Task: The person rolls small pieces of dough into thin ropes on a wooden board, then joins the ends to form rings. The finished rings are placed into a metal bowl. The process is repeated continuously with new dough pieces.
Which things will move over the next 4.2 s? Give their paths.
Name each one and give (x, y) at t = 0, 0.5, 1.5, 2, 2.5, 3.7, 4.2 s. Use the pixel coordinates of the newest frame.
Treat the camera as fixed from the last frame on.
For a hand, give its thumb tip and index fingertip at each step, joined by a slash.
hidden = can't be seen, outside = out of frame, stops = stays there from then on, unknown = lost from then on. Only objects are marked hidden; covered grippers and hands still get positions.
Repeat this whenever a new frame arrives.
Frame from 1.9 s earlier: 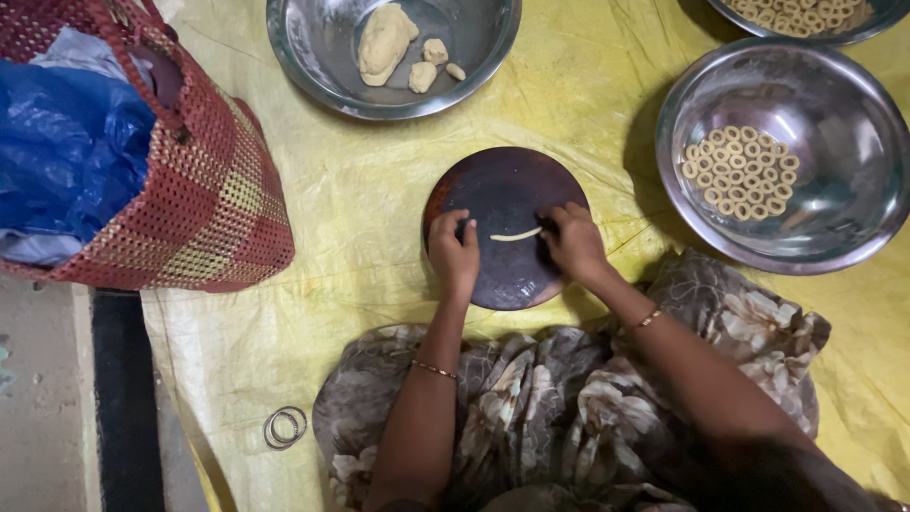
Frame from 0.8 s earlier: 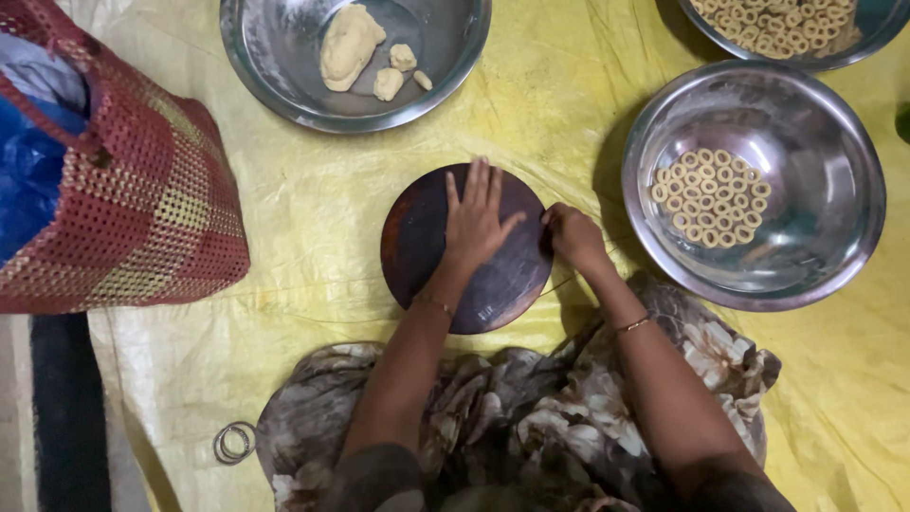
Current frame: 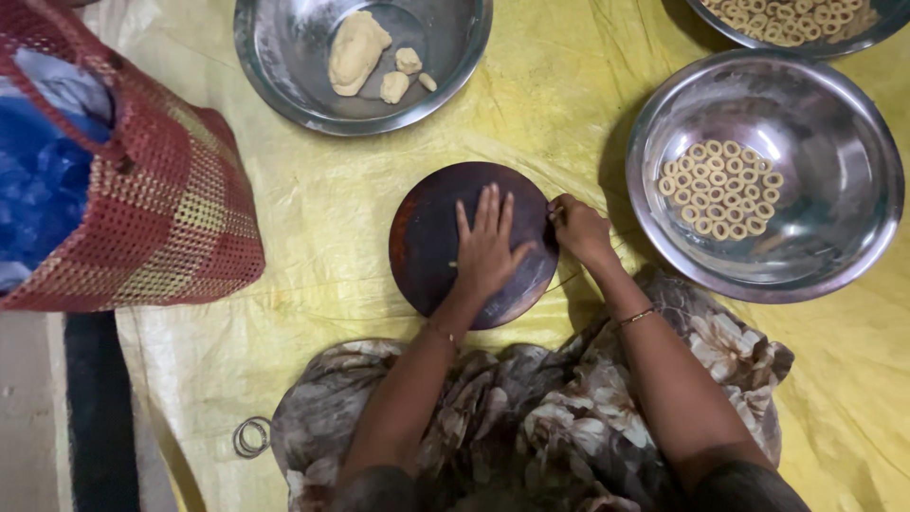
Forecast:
small dough piece (rope/ring): (475, 265) hidden hidden (479, 276) (479, 270) (487, 240) (488, 249)
left hand: (532, 244)/(507, 195) (517, 221)/(484, 175) (522, 243)/(498, 192) (419, 242)/(422, 234) (434, 220)/(447, 226) (458, 230)/(469, 222) (473, 235)/(473, 228)
right hand: (553, 217)/(553, 209) (545, 222)/(554, 209) (546, 226)/(554, 211) (513, 253)/(511, 233) (506, 271)/(499, 263) (510, 241)/(508, 223) (500, 237)/(502, 222)

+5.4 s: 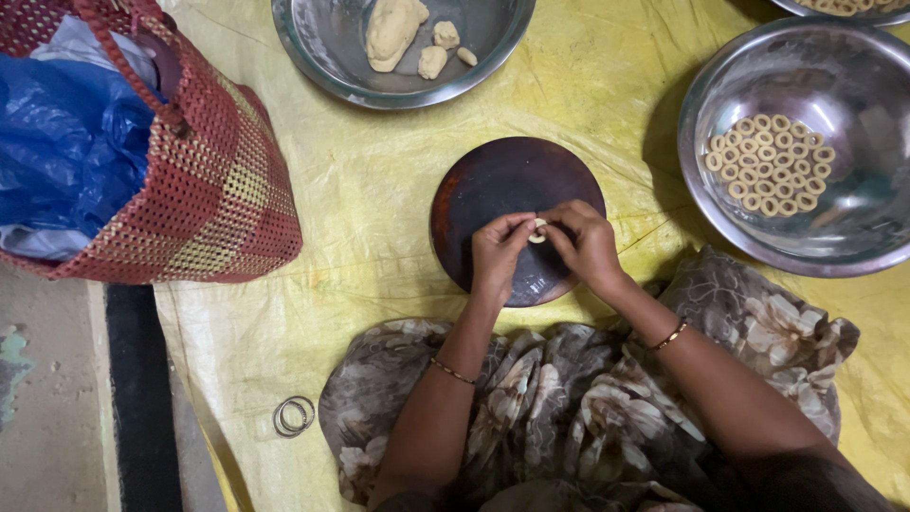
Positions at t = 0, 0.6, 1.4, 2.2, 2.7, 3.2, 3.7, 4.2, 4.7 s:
small dough piece (rope/ring): (537, 232) (544, 253) (542, 239) (518, 216) (512, 212) (515, 222) (512, 210) (512, 212) (539, 210)
left hand: (532, 222)/(536, 215) (538, 250)/(539, 243) (537, 239)/(542, 232) (511, 218)/(520, 214) (513, 220)/(518, 214) (504, 212)/(519, 207) (508, 218)/(515, 209) (510, 220)/(516, 210) (528, 221)/(542, 211)
right hand: (545, 229)/(545, 217) (546, 243)/(544, 235) (549, 236)/(542, 215) (558, 219)/(556, 196) (556, 222)/(553, 204) stops

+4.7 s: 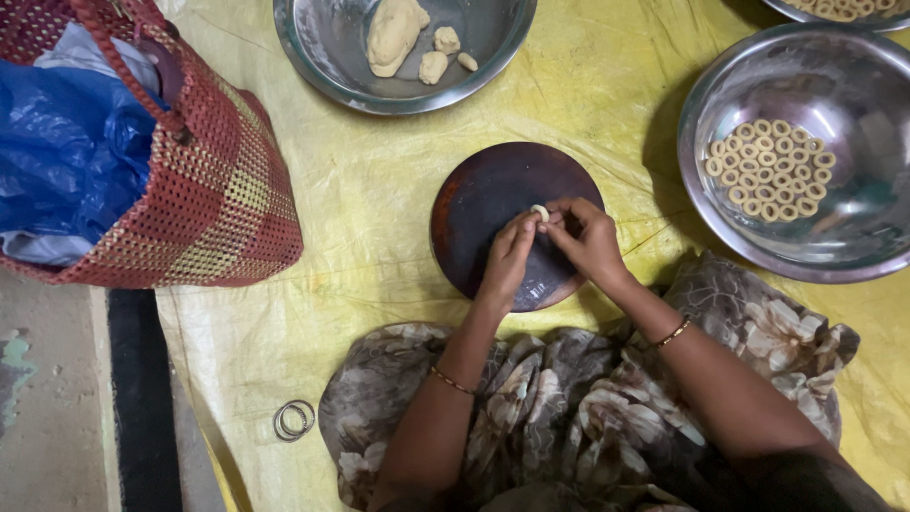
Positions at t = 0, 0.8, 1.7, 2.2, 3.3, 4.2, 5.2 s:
small dough piece (rope/ring): (539, 213) (533, 240) (527, 228) (526, 214) (533, 231) (536, 240) (741, 196)
left hand: (528, 224)/(542, 214) (531, 236)/(539, 239) (517, 225)/(530, 224) (512, 216)/(528, 212) (528, 229)/(533, 229) (526, 225)/(538, 233) (525, 238)/(529, 232)
right hand: (546, 228)/(551, 211) (544, 236)/(538, 214) (551, 226)/(543, 203) (552, 222)/(549, 202) (547, 223)/(539, 216) (543, 240)/(540, 231) (737, 191)/(748, 185)

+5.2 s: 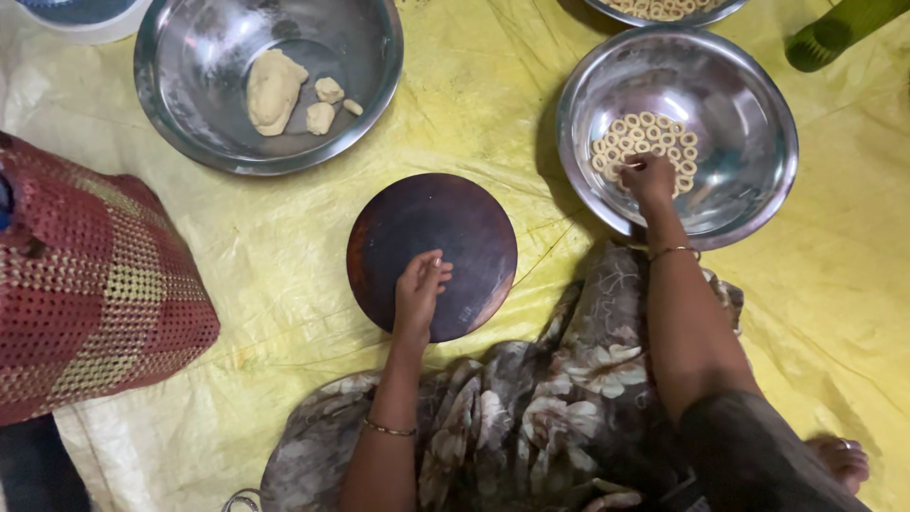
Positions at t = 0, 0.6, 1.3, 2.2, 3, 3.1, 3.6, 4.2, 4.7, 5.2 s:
small dough piece (lump/rope): (353, 107) (353, 107) (353, 107) (353, 107) (330, 102) (355, 144) (428, 256) (418, 239) (410, 225) (449, 299)
left hand: (437, 262)/(441, 255) (442, 261)/(446, 255) (440, 262)/(441, 253) (405, 246)/(377, 236) (380, 243)/(375, 236) (375, 243)/(369, 236) (351, 250)/(350, 241) (353, 245)/(352, 235) (357, 240)/(357, 231) (355, 248)/(355, 237)
right hand: (621, 171)/(629, 164) (616, 174)/(621, 173) (619, 166)/(623, 166) (399, 110)/(396, 94) (350, 104)/(341, 91) (377, 140)/(361, 132) (427, 212)/(424, 175) (425, 325)/(419, 272) (376, 190)/(382, 137) (437, 351)/(431, 298)

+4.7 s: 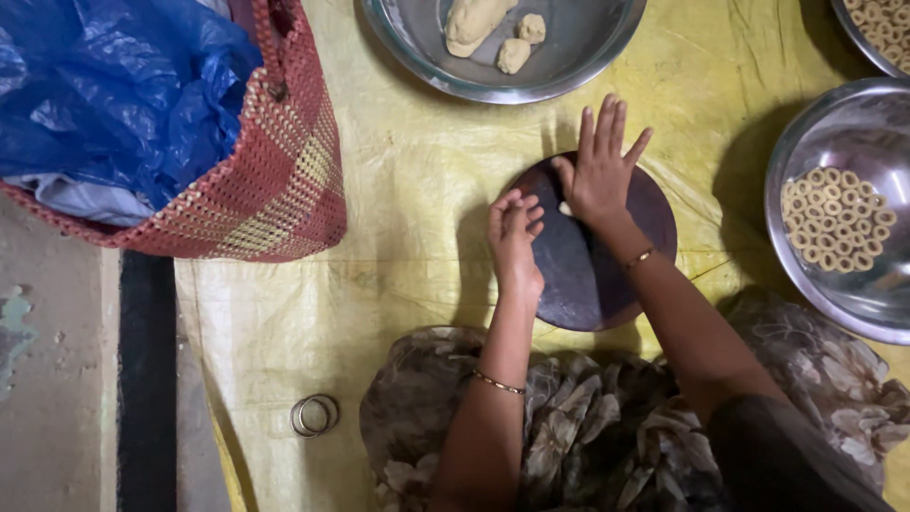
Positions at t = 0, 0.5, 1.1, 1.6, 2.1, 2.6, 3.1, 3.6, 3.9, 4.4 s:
small dough piece (lump/rope): (579, 210) (586, 301) (577, 202) (581, 290) (584, 208) (587, 292) (578, 217) (582, 290) (580, 281) (592, 209)
left hand: (518, 203)/(519, 193) (516, 210)/(517, 199) (523, 203)/(528, 195) (515, 208)/(519, 201) (493, 202)/(497, 194) (495, 206)/(497, 200) (498, 203)/(501, 196) stops
right hand: (553, 160)/(589, 108) (543, 344)/(560, 290) (553, 146)/(591, 104) (526, 333)/(537, 279) (505, 181)/(516, 126) (530, 349)/(535, 286) (550, 176)/(585, 119) (547, 321)/(563, 261) (556, 306)/(563, 251) (580, 156)/(615, 104)

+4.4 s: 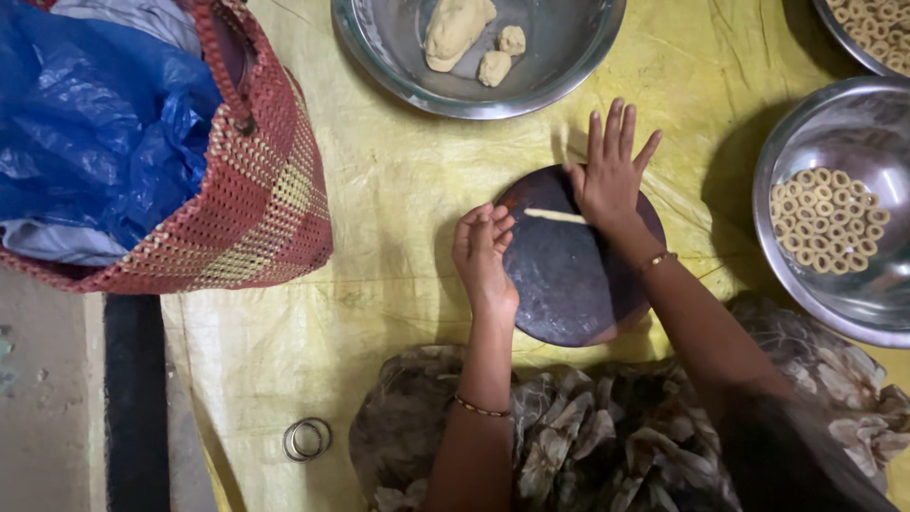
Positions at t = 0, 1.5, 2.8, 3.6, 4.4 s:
small dough piece (lump/rope): (577, 218) (571, 276) (576, 301) (563, 270) (560, 228)
left hand: (484, 215)/(490, 207) (489, 212)/(493, 207) (474, 217)/(482, 210) (477, 215)/(481, 209) (460, 218)/(469, 207)
right hand: (564, 165)/(595, 112) (554, 275)/(567, 224) (519, 352)/(524, 290) (487, 310)/(481, 248) (461, 196)/(468, 143)

